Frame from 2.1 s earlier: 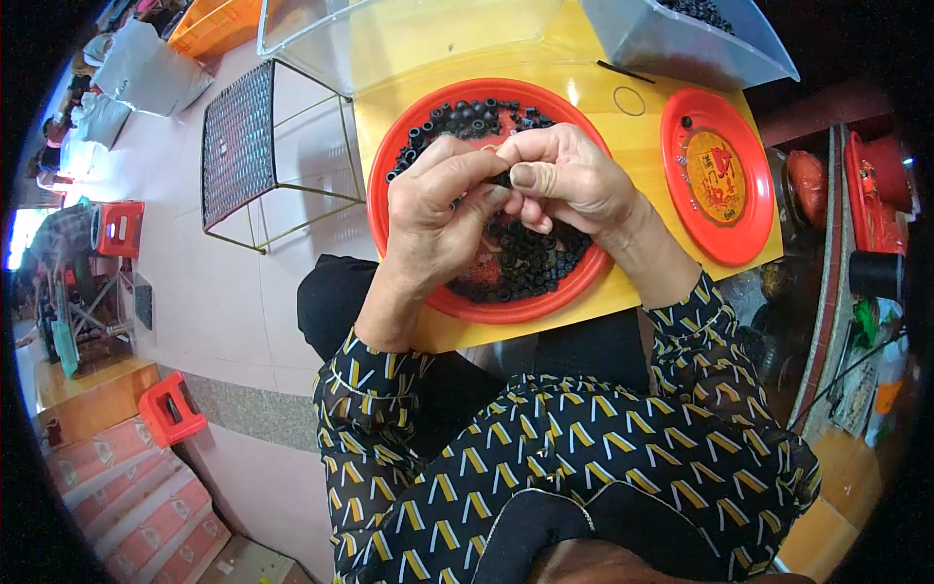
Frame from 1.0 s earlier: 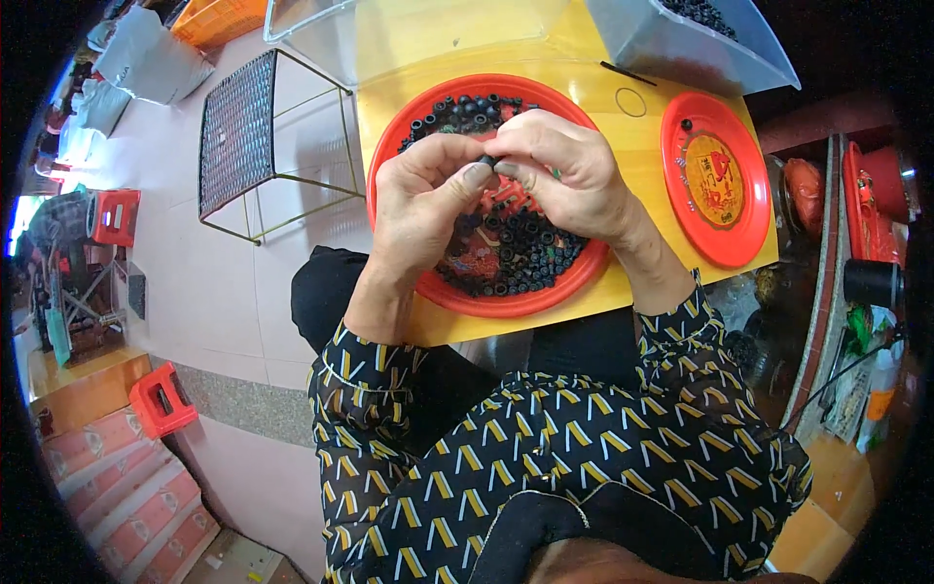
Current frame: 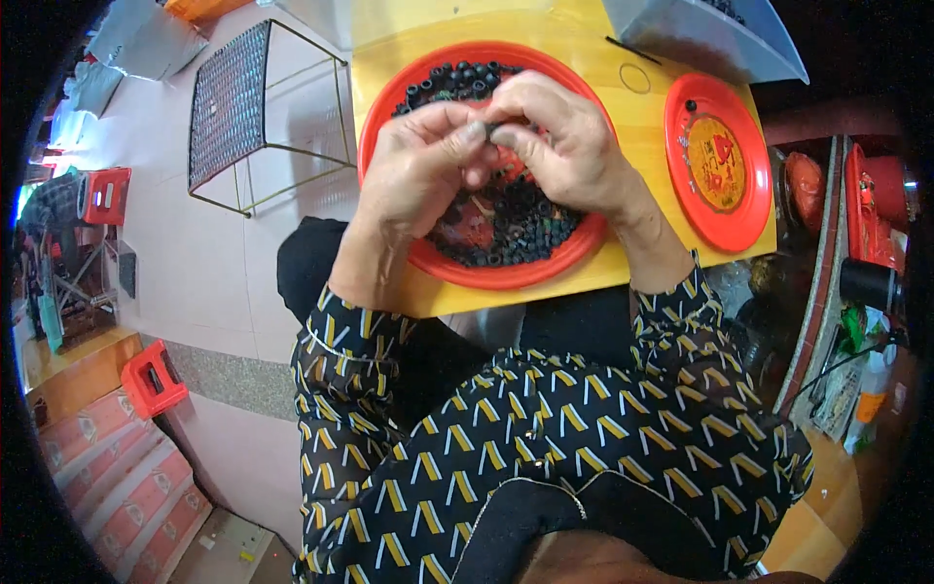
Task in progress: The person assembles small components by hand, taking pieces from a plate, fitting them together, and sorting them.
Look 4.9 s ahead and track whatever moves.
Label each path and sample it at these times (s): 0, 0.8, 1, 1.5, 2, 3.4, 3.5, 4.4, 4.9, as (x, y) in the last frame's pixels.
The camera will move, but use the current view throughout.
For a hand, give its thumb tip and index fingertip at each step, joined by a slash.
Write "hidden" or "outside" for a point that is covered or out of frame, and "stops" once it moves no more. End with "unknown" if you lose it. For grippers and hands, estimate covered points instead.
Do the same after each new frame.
left hand: (476, 119)/(491, 117) (475, 108)/(489, 108) (482, 125)/(483, 110) (493, 135)/(490, 114) (500, 152)/(502, 124) (480, 115)/(472, 108) (473, 116)/(465, 109) (439, 110)/(429, 96) (411, 112)/(404, 96)
right hand: (503, 124)/(505, 113) (515, 105)/(508, 99) (527, 101)/(512, 103) (520, 107)/(513, 115) (522, 123)/(503, 136) outside outside (579, 113)/(573, 105) (577, 136)/(567, 127)

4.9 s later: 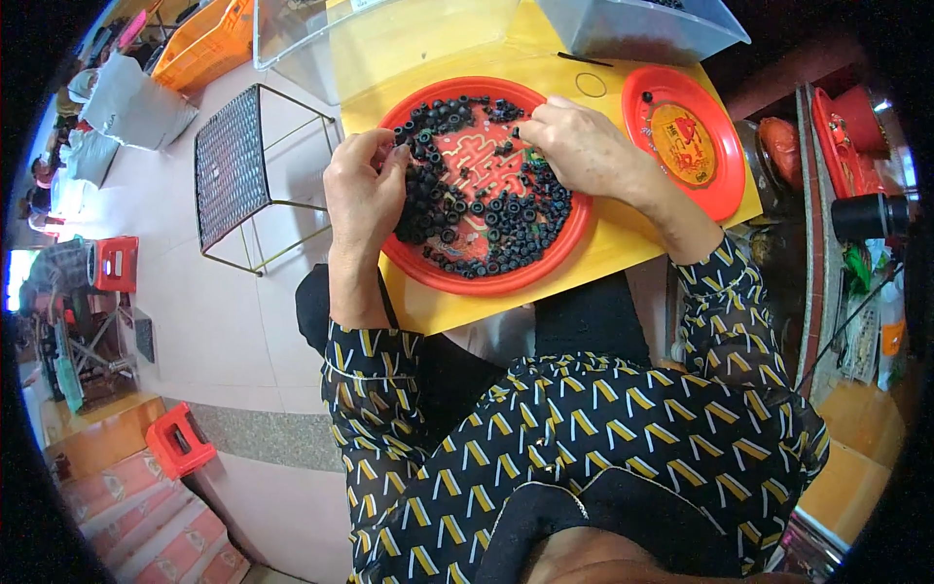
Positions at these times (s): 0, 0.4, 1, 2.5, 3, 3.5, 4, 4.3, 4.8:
black round plastic cap: hidden hidden hidden (483, 153) (474, 145) (471, 145) stops
left hand: (400, 149)/(391, 136) (425, 150)/(431, 139) (448, 167)/(453, 159) (490, 162)/(480, 140) (474, 150)/(472, 134) (471, 149)/(468, 133) (454, 144)/(458, 130) (466, 149)/(470, 132) (463, 150)/(464, 131)
right hand: (548, 146)/(538, 140) (536, 159)/(524, 153) (492, 143)/(481, 139) (485, 134)/(485, 130) (490, 131)/(480, 124) (487, 141)/(478, 129) (506, 117)/(489, 118) (512, 111)/(491, 115) (508, 120)/(495, 119)

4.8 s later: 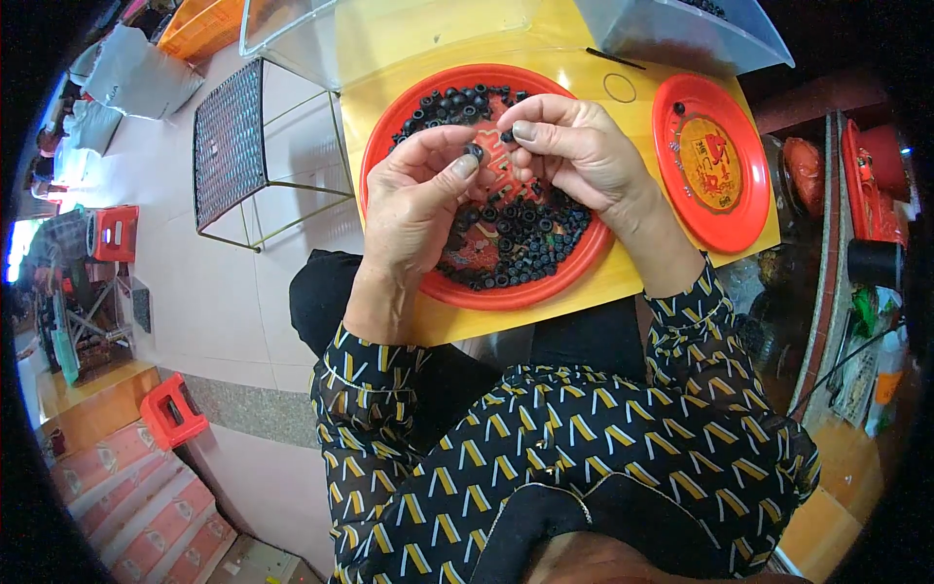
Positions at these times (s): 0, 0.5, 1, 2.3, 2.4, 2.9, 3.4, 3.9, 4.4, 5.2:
small black insert: (508, 136) (499, 153) hidden hidden hidden hidden hidden hidden hidden hidden
left hand: (470, 158)/(472, 135) (483, 168)/(480, 148) (491, 175)/(487, 151) (461, 164)/(448, 139) (458, 152)/(447, 134) (440, 138)/(432, 126) (435, 143)/(430, 131) (448, 154)/(451, 147) (444, 145)/(448, 121) (453, 140)/(464, 127)
right hand: (524, 127)/(508, 123) (515, 141)/(502, 142) (507, 150)/(497, 149) outside outside (574, 124)/(567, 117) (539, 123)/(549, 116) (506, 133)/(511, 133) (513, 140)/(503, 136) (506, 146)/(496, 143)

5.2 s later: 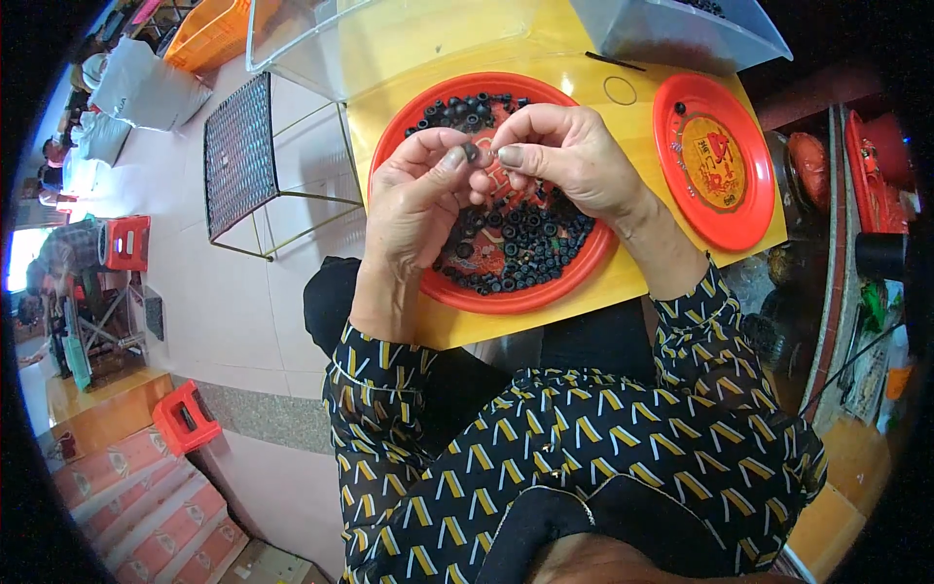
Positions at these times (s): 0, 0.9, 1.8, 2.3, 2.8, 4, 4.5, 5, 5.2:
black round plastic cap: (470, 152) (485, 172) (453, 152) (463, 161) (482, 161) (505, 189) (499, 185) hidden hidden
left hand: (455, 149)/(465, 135) (482, 176)/(482, 152) (446, 154)/(452, 137) (461, 164)/(460, 147) (484, 169)/(480, 148) (500, 199)/(503, 177) (504, 197)/(503, 174) (459, 161)/(455, 140) (454, 156)/(450, 139)
right hand: (506, 153)/(496, 150) (506, 158)/(510, 158) (524, 159)/(521, 148) (512, 149)/(512, 150) (519, 139)/(506, 141) (523, 178)/(501, 192) (513, 174)/(497, 187) outside/(706, 3) (704, 60)/(708, 62)

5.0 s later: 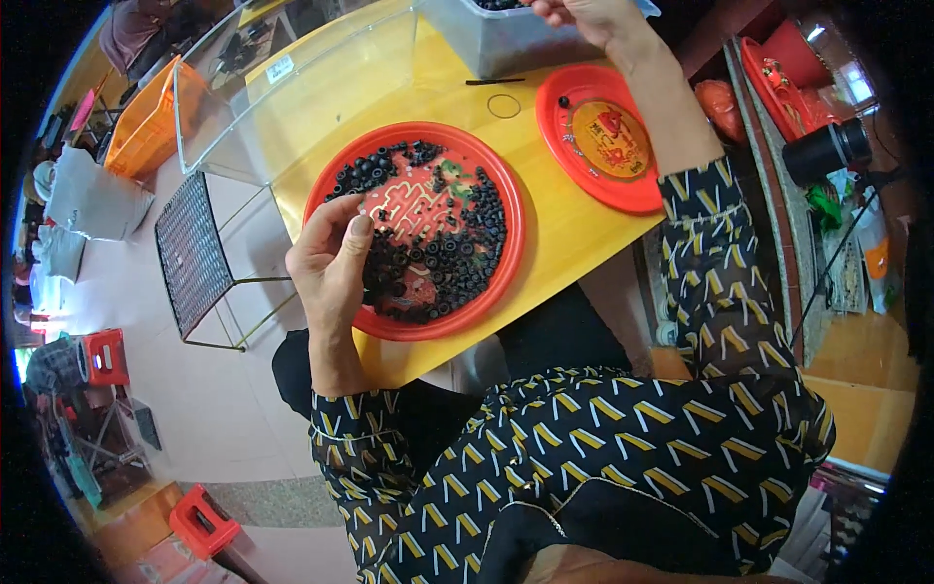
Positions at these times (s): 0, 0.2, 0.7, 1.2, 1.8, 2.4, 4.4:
left hand: (365, 216)/(360, 199) (361, 213)/(356, 199) (323, 209)/(321, 200) (360, 248)/(363, 229) (384, 242)/(384, 235) (345, 211)/(347, 197) (363, 219)/(360, 202)
right hand: outside (565, 50)/(571, 50) (567, 139)/(559, 127) (571, 135)/(563, 129) (599, 125)/(589, 118) (535, 111)/(518, 103) (388, 176)/(384, 171)

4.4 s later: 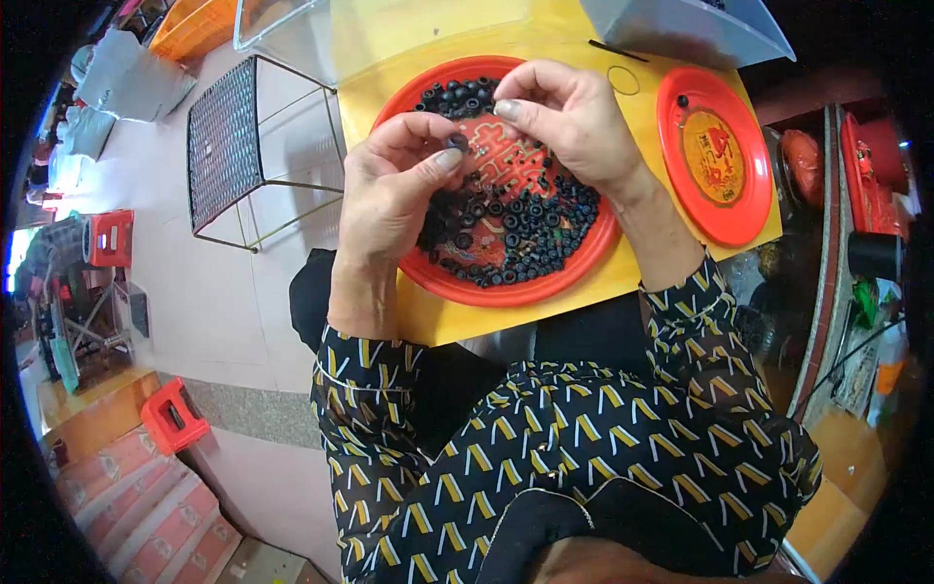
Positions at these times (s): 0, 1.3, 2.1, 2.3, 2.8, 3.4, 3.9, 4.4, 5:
black round plastic cap: (457, 143) (466, 138) (429, 130) (441, 136) (469, 142) (474, 146) (487, 166) (486, 159) (490, 149)
small black insert: hidden hidden hidden (471, 156) (487, 142) hidden hidden hidden hidden
left hand: (457, 147)/(456, 127) (465, 141)/(463, 128) (424, 138)/(426, 114) (436, 141)/(437, 117) (468, 150)/(464, 124) (474, 157)/(475, 133) (493, 177)/(492, 152) (493, 175)/(490, 153) (489, 164)/(484, 138)
right hand: (501, 108)/(497, 102) (481, 148)/(476, 134) (496, 171)/(485, 166) (486, 160)/(478, 158) (503, 129)/(493, 131) (499, 134)/(490, 136) (512, 146)/(487, 153) (510, 148)/(491, 154) (519, 127)/(481, 141)

